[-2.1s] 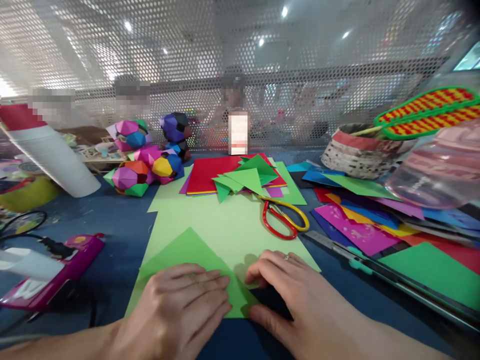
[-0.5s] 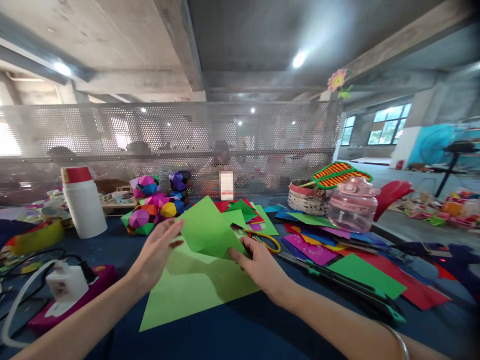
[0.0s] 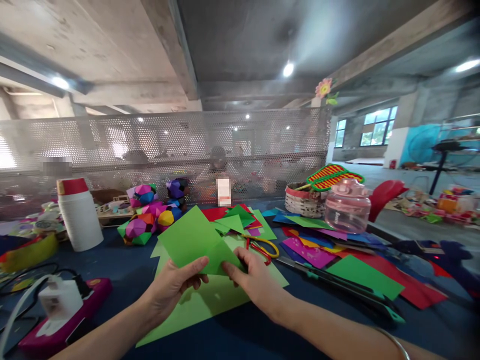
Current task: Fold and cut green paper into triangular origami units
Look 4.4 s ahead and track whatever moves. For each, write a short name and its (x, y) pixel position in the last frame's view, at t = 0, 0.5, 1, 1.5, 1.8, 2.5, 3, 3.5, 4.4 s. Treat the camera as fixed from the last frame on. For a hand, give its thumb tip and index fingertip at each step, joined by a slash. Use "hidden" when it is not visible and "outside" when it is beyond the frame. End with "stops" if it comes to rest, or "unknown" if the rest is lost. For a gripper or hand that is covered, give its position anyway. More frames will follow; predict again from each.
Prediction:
folded green paper: (197, 242) (195, 243) (188, 238) (181, 231) (181, 232) (181, 231) (183, 231) (181, 229) (170, 223)
left hand: (209, 257)/(207, 254) (209, 257)/(209, 255) (201, 251)/(199, 251) (191, 243)/(189, 239) (191, 244)/(189, 240) (190, 243)/(188, 239) (193, 242)/(190, 237) (190, 240)/(188, 239) (184, 236)/(180, 234)
right hand: (221, 262)/(226, 267) (219, 265)/(223, 266) (220, 261)/(232, 269) (226, 251)/(227, 258) (226, 251)/(224, 257) (225, 253)/(224, 266) (227, 252)/(229, 268) (225, 252)/(233, 267) (232, 247)/(237, 256)

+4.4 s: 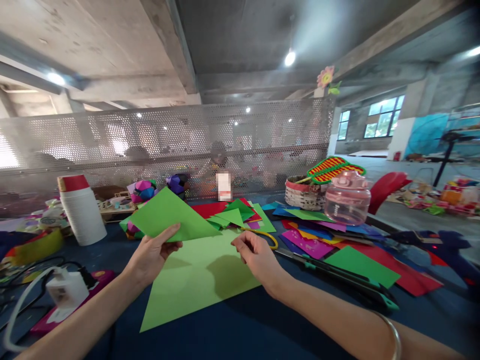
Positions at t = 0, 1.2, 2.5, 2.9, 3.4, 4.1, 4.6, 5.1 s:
folded green paper: (169, 217) (208, 242) (214, 239) (205, 245) (206, 246) (209, 243) (197, 252) (197, 252)
left hand: (184, 230)/(179, 228) (216, 261)/(216, 267) (207, 250)/(210, 271) (223, 272)/(219, 299) (217, 265)/(204, 298) (211, 256)/(192, 298) (233, 288)/(221, 320) (231, 284)/(212, 309)
right hand: (231, 239)/(236, 248) (224, 248)/(238, 263) (229, 240)/(231, 254) (223, 249)/(234, 266) (221, 251)/(233, 267) (223, 246)/(227, 262) (215, 255)/(223, 272) (212, 257)/(217, 270)

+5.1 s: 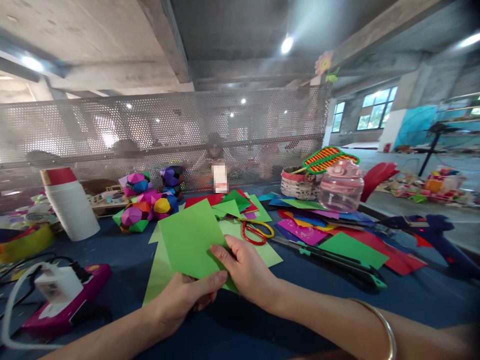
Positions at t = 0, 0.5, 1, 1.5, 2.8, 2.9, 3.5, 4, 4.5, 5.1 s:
folded green paper: (193, 242) (202, 236) (206, 233) (205, 230) (209, 254) (208, 253) (221, 273) (214, 278) (213, 279) (201, 279)
scissors with red and yellow handles: (253, 228) (253, 228) (253, 228) (253, 228) (253, 228) (253, 228) (253, 228) (247, 228) (252, 231) (209, 266)
left hand: (229, 272)/(211, 296) (216, 260)/(198, 275) (204, 253)/(176, 274) (202, 249)/(175, 273) (230, 282)/(236, 295) (227, 284)/(236, 289) (221, 285)/(238, 271) (215, 278)/(235, 271) (212, 281)/(232, 269) (202, 286)/(221, 265)
right hand: (209, 247)/(215, 259) (217, 241)/(232, 253) (220, 238)/(238, 249) (220, 235)/(239, 247) (228, 262)/(230, 255) (231, 259)/(230, 255) (268, 222)/(267, 228) (252, 231)/(252, 231) (245, 239)/(242, 229) (190, 268)/(199, 264)

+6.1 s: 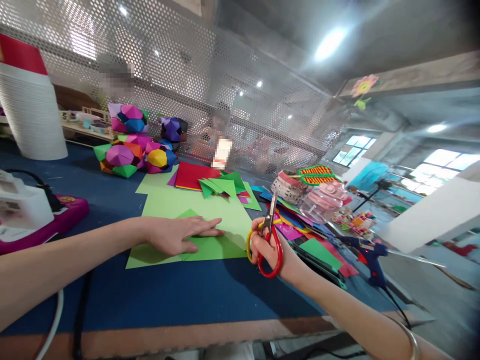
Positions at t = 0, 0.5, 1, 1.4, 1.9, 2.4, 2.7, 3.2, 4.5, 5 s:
folded green paper: (206, 243) (199, 246) (189, 247) (202, 244) (207, 244) (207, 244) (205, 243) (209, 244) (196, 231) (191, 234)
scissors with red and yellow handles: (266, 234) (243, 232) (217, 239) (244, 240) (278, 239) (269, 232) (247, 202) (257, 208) stops
left hand: (199, 249)/(225, 221) (198, 247)/(223, 232) (187, 243)/(207, 242) (200, 240)/(222, 223) (201, 239)/(227, 222) (200, 242)/(226, 221) (198, 242)/(230, 222) (199, 240)/(229, 220) (189, 200)/(189, 190) (201, 210)/(196, 196)
right hand: (252, 231)/(254, 230) (223, 228)/(231, 224) (193, 244)/(205, 232) (225, 241)/(231, 232) (257, 243)/(262, 234) (250, 234)/(256, 225) (248, 208)/(241, 198) (237, 213)/(233, 209) (213, 247)/(214, 221) (214, 246)/(214, 217)

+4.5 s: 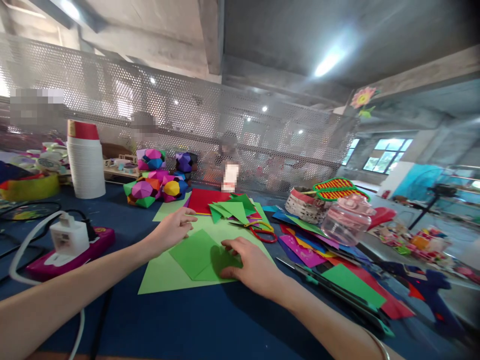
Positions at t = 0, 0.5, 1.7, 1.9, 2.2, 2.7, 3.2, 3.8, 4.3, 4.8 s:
folded green paper: (203, 256) (198, 259) (219, 231) (218, 232) (220, 234) (222, 238) (222, 238) (225, 245) (230, 249) (224, 236)
left hand: (196, 225)/(196, 215) (206, 234)/(203, 221) (212, 241)/(212, 243) (212, 240)/(213, 241) (213, 237)/(213, 243) (212, 239)/(215, 245) (209, 237)/(212, 240) (209, 235)/(212, 235) (204, 231)/(213, 234) (206, 232)/(211, 228)
right hand: (219, 274)/(221, 245) (220, 272)/(220, 241) (227, 238)/(230, 244) (228, 238)/(228, 243) (230, 239)/(228, 241) (228, 240)/(224, 239) (229, 239)/(224, 235) (232, 238)/(226, 233) (233, 236)/(228, 235) (230, 241)/(224, 234)

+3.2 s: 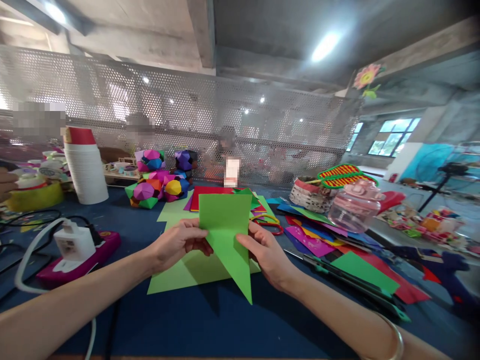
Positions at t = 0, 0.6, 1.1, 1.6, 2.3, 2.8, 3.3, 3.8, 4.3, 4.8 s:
folded green paper: (227, 234) (230, 241) (235, 245) (229, 232) (226, 227) (221, 243) (220, 266) stops
left hand: (214, 234)/(217, 237) (213, 232)/(216, 232) (208, 228)/(218, 230) (210, 230)/(215, 225) (220, 241)/(206, 256) (224, 267)/(202, 276) (221, 268)/(232, 253) (221, 275)/(229, 261) (225, 269)/(228, 262) (225, 276)/(227, 262)
right hand: (235, 235)/(229, 231) (237, 234)/(230, 229) (238, 232)/(232, 231) (235, 237)/(229, 230) (235, 234)/(237, 234) (238, 246)/(242, 244) (235, 258)/(229, 254) (233, 259)/(227, 251) (260, 223)/(256, 217) (261, 221)/(258, 215)

